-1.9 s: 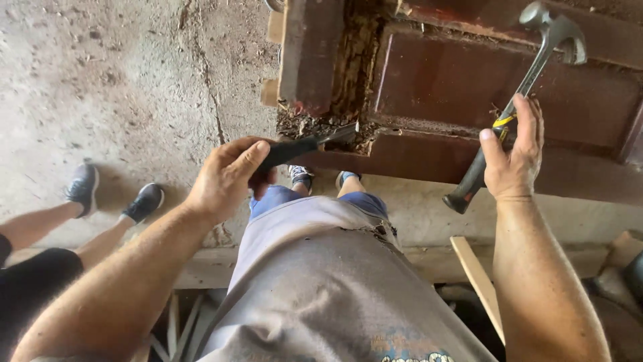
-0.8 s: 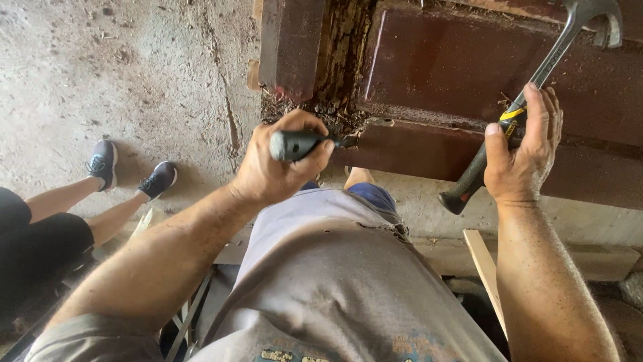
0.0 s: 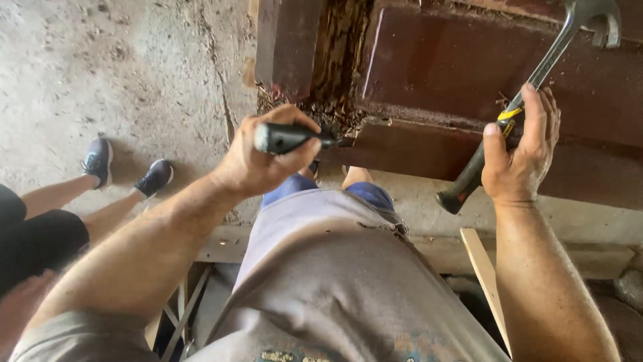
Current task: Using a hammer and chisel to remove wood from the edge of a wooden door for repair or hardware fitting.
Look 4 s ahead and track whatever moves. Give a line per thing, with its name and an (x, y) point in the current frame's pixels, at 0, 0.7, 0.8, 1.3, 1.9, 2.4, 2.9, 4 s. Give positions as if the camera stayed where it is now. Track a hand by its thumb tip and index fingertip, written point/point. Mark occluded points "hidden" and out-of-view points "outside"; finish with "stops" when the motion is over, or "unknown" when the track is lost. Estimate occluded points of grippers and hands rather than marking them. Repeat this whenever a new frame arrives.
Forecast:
black-handled chisel: (303, 139) (297, 136) (297, 134) (287, 141) (290, 143) (267, 150) (202, 187) (285, 110)
left hand: (314, 144)/(314, 139) (311, 141)/(309, 137) (311, 141)/(309, 134) (301, 144)/(304, 140) (305, 145)/(304, 138) (281, 157)/(279, 145) (223, 221)/(212, 183) (306, 143)/(301, 110)
right hand: (493, 126)/(527, 88) (493, 127)/(525, 86) (492, 125)/(525, 86) (491, 125)/(523, 87) (488, 126)/(518, 90) (488, 128)/(519, 90) (484, 136)/(517, 95) (494, 130)/(525, 91)

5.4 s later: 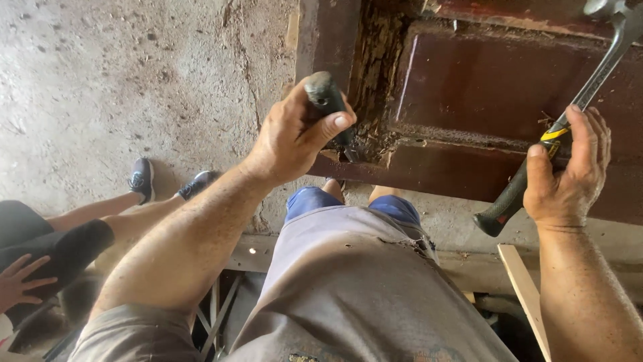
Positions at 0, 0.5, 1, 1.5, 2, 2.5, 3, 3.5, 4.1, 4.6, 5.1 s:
black-handled chisel: (334, 111) (364, 110) (324, 124) (320, 161) (318, 169) (299, 230) (344, 286) (613, 289) (629, 242) outside (425, 209)
claw hammer with black and yellow handle: (562, 125) (562, 125) (562, 125) (562, 125) (562, 125) (562, 125) (562, 125) (562, 125) (565, 126) (404, 116) (199, 247)
left hand: (345, 116)/(340, 102) (381, 126)/(372, 103) (338, 134)/(328, 113) (333, 161)/(332, 153) (333, 167)/(334, 168) (308, 244)/(311, 226) (349, 305)/(349, 272) outside/(619, 281) (559, 244)/(523, 221) (406, 283)/(394, 213) (231, 275)/(229, 276)
right hand: (537, 146)/(570, 109) (536, 147)/(569, 110) (535, 148)/(568, 111) (529, 151)/(561, 113) (527, 154)/(558, 115) (531, 157)/(565, 118) (522, 165)/(567, 127) (585, 279)/(617, 249) (635, 264)/(620, 233) outside/(592, 220) (405, 228)/(416, 183)

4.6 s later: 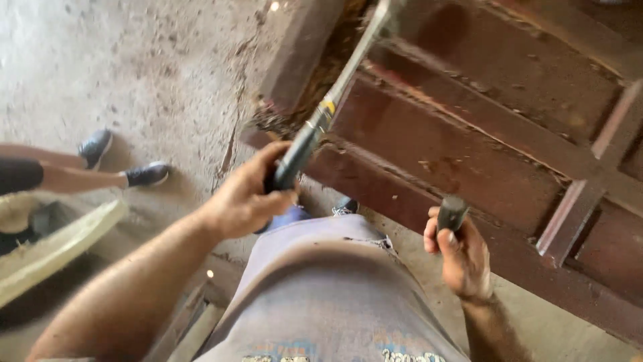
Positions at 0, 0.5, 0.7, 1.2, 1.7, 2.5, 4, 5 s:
black-handled chisel: (451, 218) (317, 141) (305, 128) (297, 112) (291, 116) (304, 131) hidden (275, 128)
claw hammer with black and yellow handle: (330, 103) (138, 162) (159, 182) (197, 198) (200, 197) (224, 197) (234, 194) (237, 200)
left hand: (292, 197)/(301, 151) (156, 186)/(154, 187) (167, 203)/(164, 206) (208, 216)/(205, 215) (207, 219)/(205, 216) (198, 215)/(192, 199) (196, 211)/(188, 201) (196, 214)/(189, 208)
right hand: (447, 233)/(430, 214) (302, 152)/(318, 126) (293, 136)/(297, 118) (288, 126)/(286, 108) (280, 135)/(277, 114) (297, 149)/(290, 131) (267, 150)/(265, 132) (261, 157)/(263, 136)

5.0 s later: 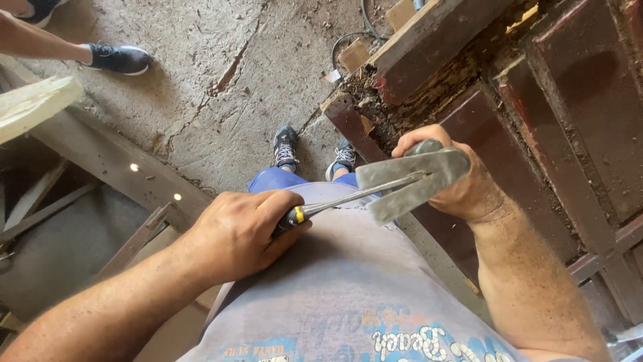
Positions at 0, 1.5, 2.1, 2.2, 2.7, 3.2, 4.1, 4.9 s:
black-handled chisel: (422, 150) (503, 160) (444, 157) (439, 161) (497, 162) (485, 155) (436, 195) (468, 119)
claw hammer with black and yellow handle: (330, 204) (299, 173) (295, 168) (293, 168) (289, 171) (286, 177) (298, 176) (278, 178)
left hand: (301, 223)/(291, 213) (299, 209)/(282, 199) (290, 202)/(281, 190) (289, 201)/(279, 190) (288, 204)/(274, 191) (291, 209)/(277, 204) (294, 209)/(285, 198) (280, 213)/(255, 212)
right hand: (389, 176)/(399, 151) (485, 163)/(505, 146) (416, 161)/(430, 147) (411, 165)/(423, 151) (485, 169)/(506, 149) (468, 148)/(482, 142) (413, 188)/(418, 183) (498, 101)/(474, 104)

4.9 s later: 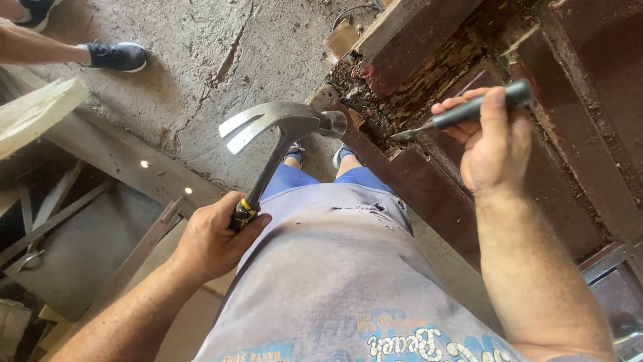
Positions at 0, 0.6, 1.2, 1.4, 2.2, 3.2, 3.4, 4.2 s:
black-handled chisel: (462, 113) (460, 108) (446, 102) (445, 102) (501, 200) (508, 267) (511, 263) (456, 83)
claw hammer with black and yellow handle: (261, 183) (270, 177) (276, 178) (276, 177) (273, 159) (514, 165) (536, 183) (530, 175)
left hand: (265, 221)/(239, 221) (276, 215)/(251, 217) (279, 217)/(256, 216) (275, 216)/(266, 208) (257, 210)/(254, 177) (513, 215)/(533, 184) (551, 260)/(562, 230) (501, 54)/(492, 55)
right hand: (494, 93)/(470, 94) (465, 91)/(503, 62) (445, 91)/(469, 60) (444, 87)/(473, 55) (486, 165)/(492, 141) (500, 276)/(505, 243) (492, 267)/(523, 247) (522, 204)/(544, 209)

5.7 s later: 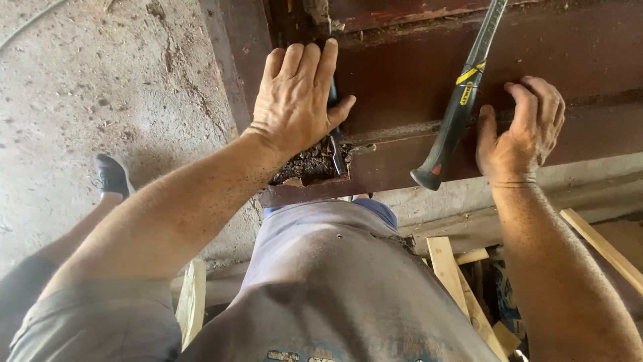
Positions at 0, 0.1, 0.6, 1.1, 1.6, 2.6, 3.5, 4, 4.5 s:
black-handled chisel: (334, 121) (332, 122) (332, 114) (330, 122) (334, 135) (339, 137) (323, 96) (337, 108) (333, 103)
left hand: (355, 98)/(329, 39) (355, 99)/(325, 56) (355, 96)/(333, 52) (336, 71)/(330, 52) (344, 66)/(341, 53) (350, 77)/(349, 54) (339, 56)/(335, 39) (354, 78)/(349, 58) (345, 72)/(339, 53)

